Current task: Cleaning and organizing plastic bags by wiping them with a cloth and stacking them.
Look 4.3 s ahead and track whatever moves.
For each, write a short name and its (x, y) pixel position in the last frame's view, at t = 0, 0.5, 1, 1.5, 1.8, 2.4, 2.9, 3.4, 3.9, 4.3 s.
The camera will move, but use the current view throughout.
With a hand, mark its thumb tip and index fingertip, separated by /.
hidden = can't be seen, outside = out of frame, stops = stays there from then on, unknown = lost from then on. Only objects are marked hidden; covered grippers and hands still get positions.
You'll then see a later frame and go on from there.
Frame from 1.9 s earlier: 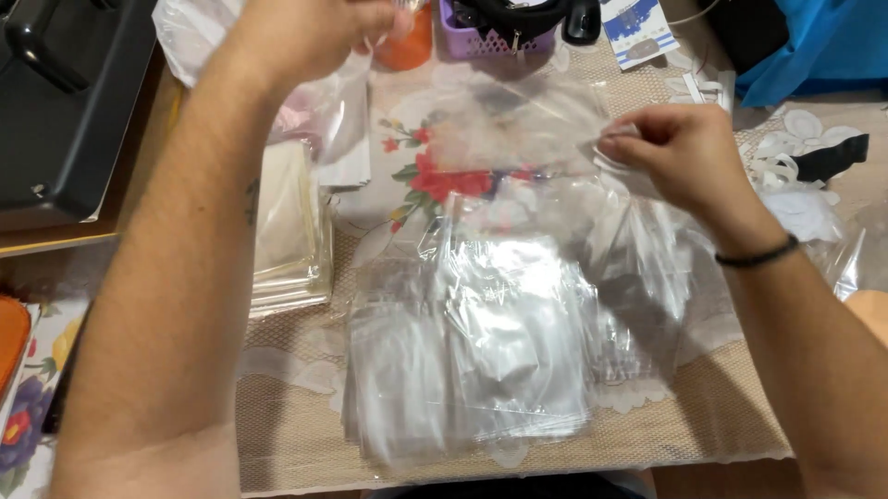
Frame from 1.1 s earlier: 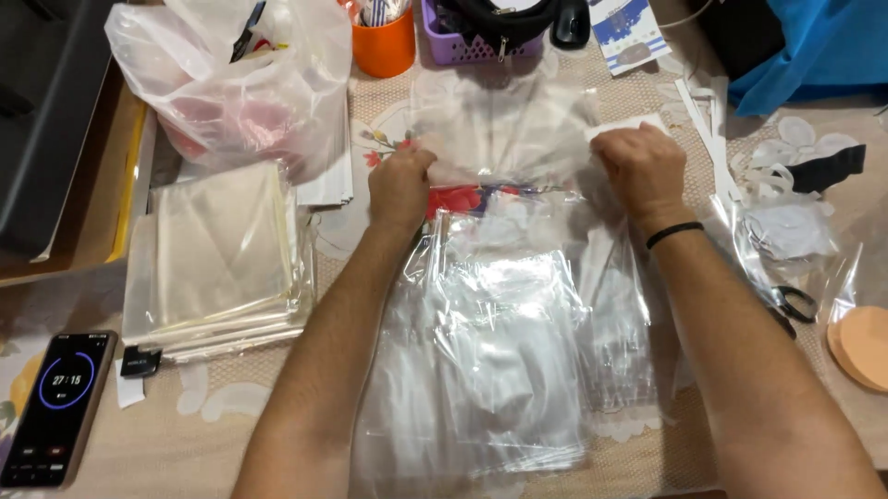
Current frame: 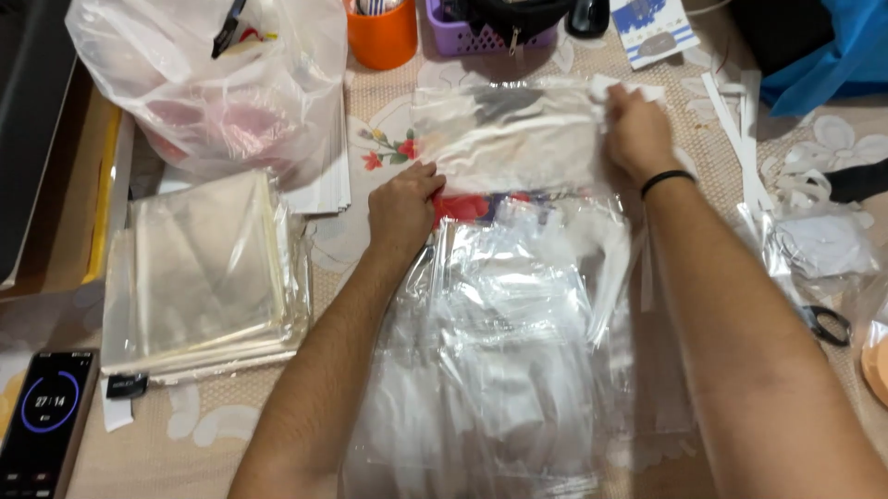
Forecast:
white wiping cloth: (616, 94) (560, 304) (503, 307) (418, 290) (392, 424) (548, 420) (703, 417) (642, 139) (620, 39) (525, 119)
clear plastic bag: hidden hidden (477, 438) (477, 438) (477, 438) (497, 441) (539, 373) (533, 127) (519, 139) (520, 138)
left hand: (427, 193)/(446, 177) outside outside/(514, 490) outside/(513, 491) outside/(511, 492) (418, 467)/(460, 440) (405, 328)/(405, 314) (446, 109)/(447, 98) (662, 205)/(633, 136) (653, 183)/(596, 125)
right hand: (620, 116)/(608, 96) (609, 322)/(582, 282) (522, 348)/(499, 300) (438, 324)/(407, 289) (428, 445)/(387, 420) outside/(566, 455) (692, 360)/(672, 335) (614, 116)/(620, 115) (620, 38)/(642, 1) (530, 126)/(544, 108)

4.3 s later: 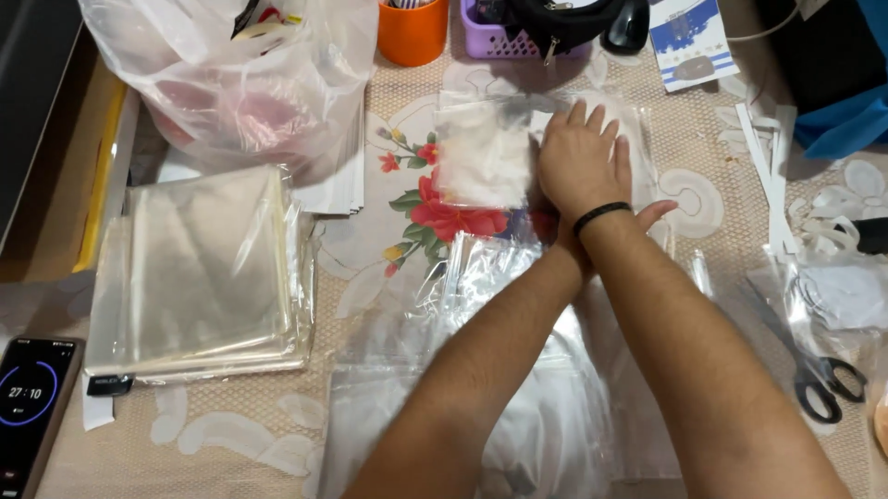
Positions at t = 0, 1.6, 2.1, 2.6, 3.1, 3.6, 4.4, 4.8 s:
white wiping cloth: (541, 133) (534, 401) (603, 353) outside (404, 352) hidden hidden hidden
clear plastic bag: hidden hidden (475, 449) (475, 449) (475, 449) (498, 477) outside outside
left hand: (667, 213)/(614, 146) (427, 497)/(417, 381) outside/(391, 414) outside outside outside outside outside
right hand: (546, 141)/(562, 124) (561, 389)/(526, 390) (626, 397)/(602, 348) outside (438, 336)/(403, 323) outside/(553, 492) outside outside

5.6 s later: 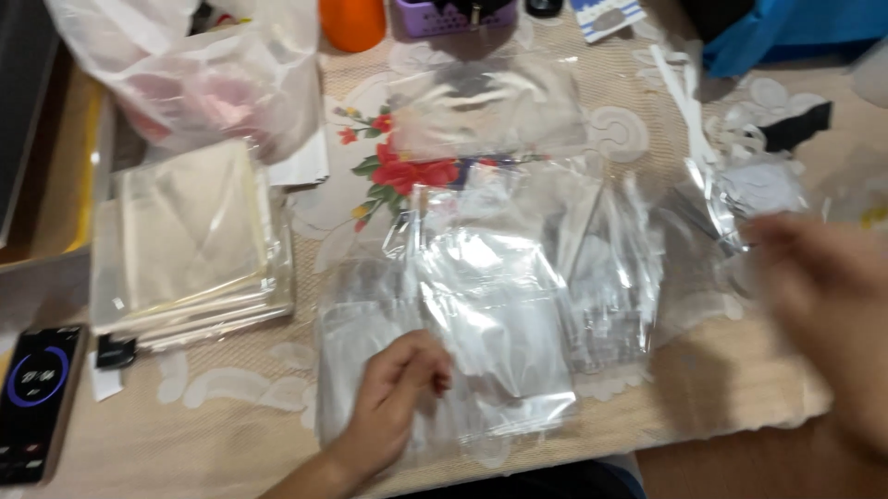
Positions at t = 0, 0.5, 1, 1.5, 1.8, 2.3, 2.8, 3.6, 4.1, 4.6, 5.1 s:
white wiping cloth: hidden hidden (601, 449) (655, 320) (630, 302) (449, 318) (497, 295) (470, 322) (502, 314) (714, 164) (722, 128)
clear plastic bag: (465, 388) (478, 403) (480, 427) (497, 333) (506, 338) (498, 340) (494, 346) (495, 345) (498, 348) (512, 280) (522, 110)
left hand: (437, 353)/(450, 377) (395, 451)/(410, 414) (429, 496)/(420, 410) (386, 321)/(371, 287) (396, 317)/(405, 293) (421, 356)/(420, 287) (415, 363)/(424, 290) (421, 350)/(425, 292) (422, 352)/(421, 284) (410, 306)/(427, 238) (448, 97)/(452, 33)
right hand: (774, 262)/(759, 232) (599, 441)/(565, 396) (586, 419)/(568, 398) (607, 248)/(591, 261) (589, 253)/(581, 260) (490, 364)/(461, 348) (490, 352)/(448, 314) (461, 388)/(436, 338) (497, 350)/(486, 292) (711, 186)/(703, 195) (731, 142)/(704, 150)

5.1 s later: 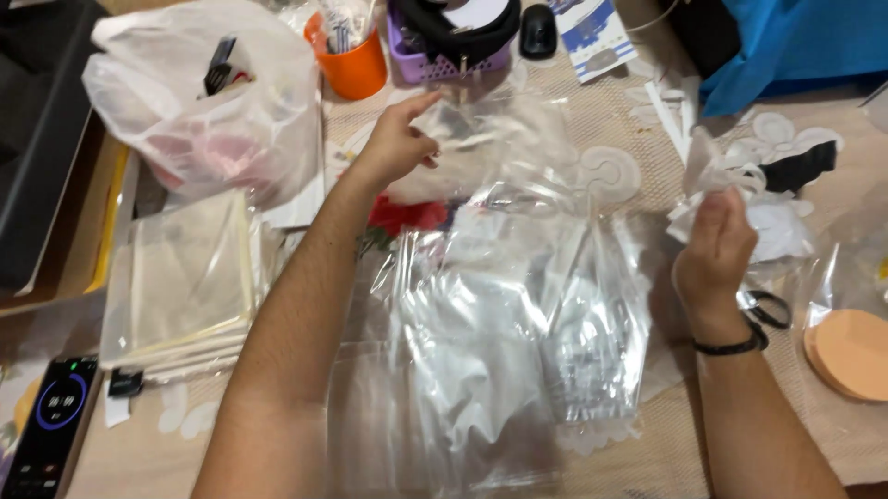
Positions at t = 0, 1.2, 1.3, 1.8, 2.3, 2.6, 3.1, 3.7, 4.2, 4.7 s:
white wiping cloth: (706, 180) (410, 452) (422, 369) (386, 333) (610, 285) (629, 325) stops
clear plastic bag: (506, 159) (466, 160) stops
clear plastic bag: hidden (426, 438) (426, 438) (426, 438) (426, 438) (439, 445) (444, 377) (463, 281) (467, 284) (425, 396)
left hand: (434, 148)/(438, 88) outside outside outside outside/(428, 480) outside/(417, 488) (283, 380)/(279, 326) (246, 297)/(248, 249) (232, 311)/(239, 257) (227, 450)/(254, 426)
right hand: (716, 195)/(694, 200) (423, 482)/(378, 452) (434, 410)/(387, 381) (403, 369)/(342, 356) (593, 325)/(581, 290) outside/(488, 463) (603, 301)/(586, 290) (666, 231)/(636, 232) (667, 228)/(642, 229) (594, 385)/(593, 379)

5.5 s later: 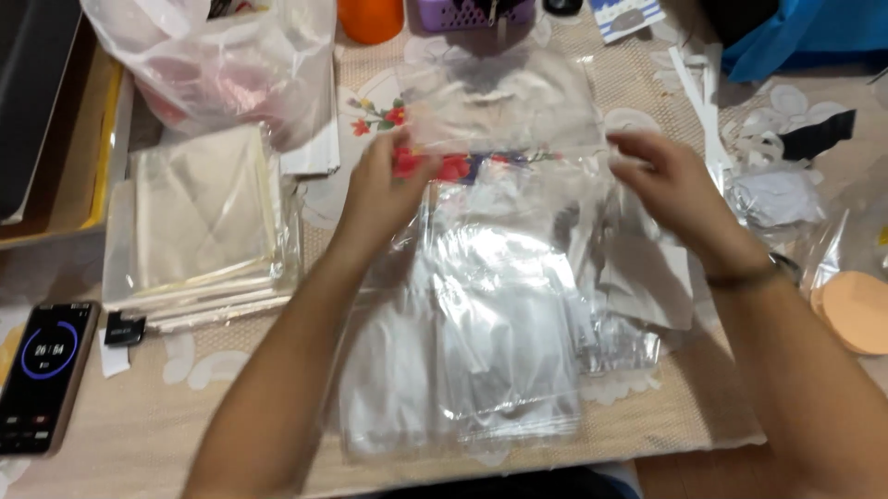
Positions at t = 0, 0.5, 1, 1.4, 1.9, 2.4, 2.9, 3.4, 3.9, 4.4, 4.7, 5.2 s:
clear plastic bag: (511, 159) (494, 106) (491, 107) (496, 98) (495, 96) (491, 102) (496, 105) (494, 102) (488, 103) (492, 100) stops
left hand: (431, 163)/(406, 140) (445, 120)/(401, 83) (559, 132)/(556, 100) (531, 86)/(533, 95) (518, 65)/(520, 75) (494, 92)/(504, 68) (533, 105)/(541, 79) (527, 102)/(546, 73) (537, 91)/(538, 83) (517, 86)/(534, 74) (547, 102)/(547, 86) (543, 92)/(543, 90)
right hand: (610, 168)/(609, 141) (558, 93)/(592, 76) (570, 122)/(564, 102) (571, 54)/(575, 39) (559, 105)/(577, 20) (557, 122)/(548, 103) (572, 80)/(573, 72) (569, 119)/(564, 102) (547, 81)/(545, 74) (568, 121)/(564, 106) (570, 95)/(570, 88) (565, 87)/(567, 77)

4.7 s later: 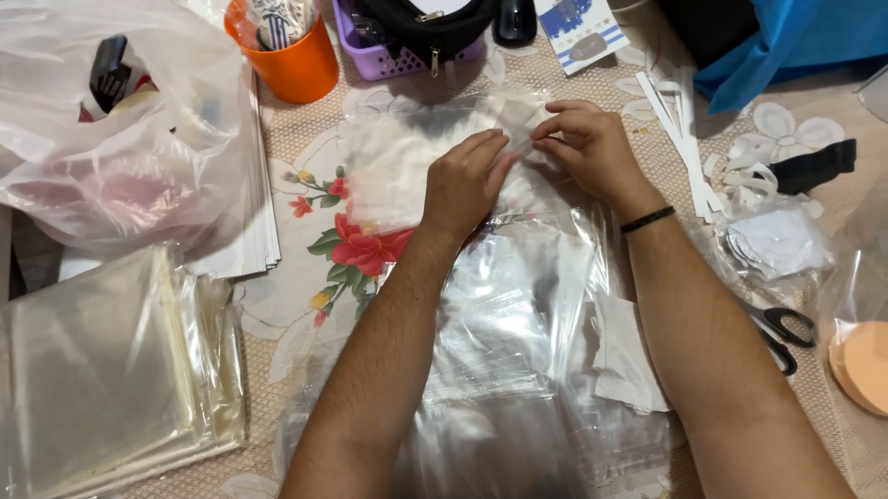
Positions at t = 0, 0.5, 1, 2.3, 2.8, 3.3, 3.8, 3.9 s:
left hand: (511, 158)/(510, 138) (505, 146)/(506, 143) (485, 156)/(507, 134) (526, 167)/(526, 161) (514, 156)/(511, 159) (501, 157)/(504, 140) (526, 163)/(531, 156) (524, 161)/(529, 158)
right hand: (537, 143)/(536, 137) (530, 139)/(531, 127) (527, 143)/(537, 138) (555, 153)/(552, 146) (552, 172)/(561, 124) (554, 151)/(550, 141) (553, 124)/(547, 111) (547, 121)/(541, 106)

